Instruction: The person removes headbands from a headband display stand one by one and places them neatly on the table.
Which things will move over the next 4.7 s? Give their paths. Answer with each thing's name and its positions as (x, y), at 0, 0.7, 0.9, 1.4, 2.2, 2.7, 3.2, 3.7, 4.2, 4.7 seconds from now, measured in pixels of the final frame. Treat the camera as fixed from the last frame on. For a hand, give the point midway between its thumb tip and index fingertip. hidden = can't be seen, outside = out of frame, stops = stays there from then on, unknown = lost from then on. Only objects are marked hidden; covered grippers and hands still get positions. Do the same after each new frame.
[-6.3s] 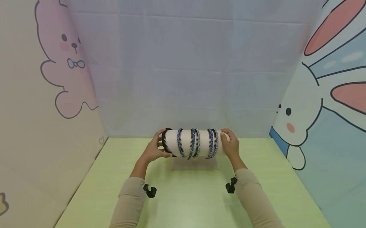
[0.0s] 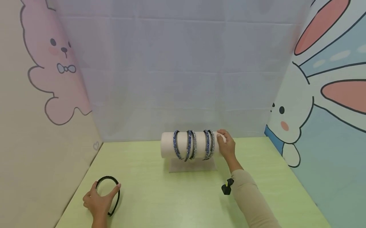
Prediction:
black toothed headband: (108, 194) (109, 188) (109, 188) (106, 189) (99, 192) stops
left hand: (107, 183) (107, 179) (108, 180) (106, 183) (104, 171) (115, 158) (133, 154) (155, 149) (170, 142) (176, 138)

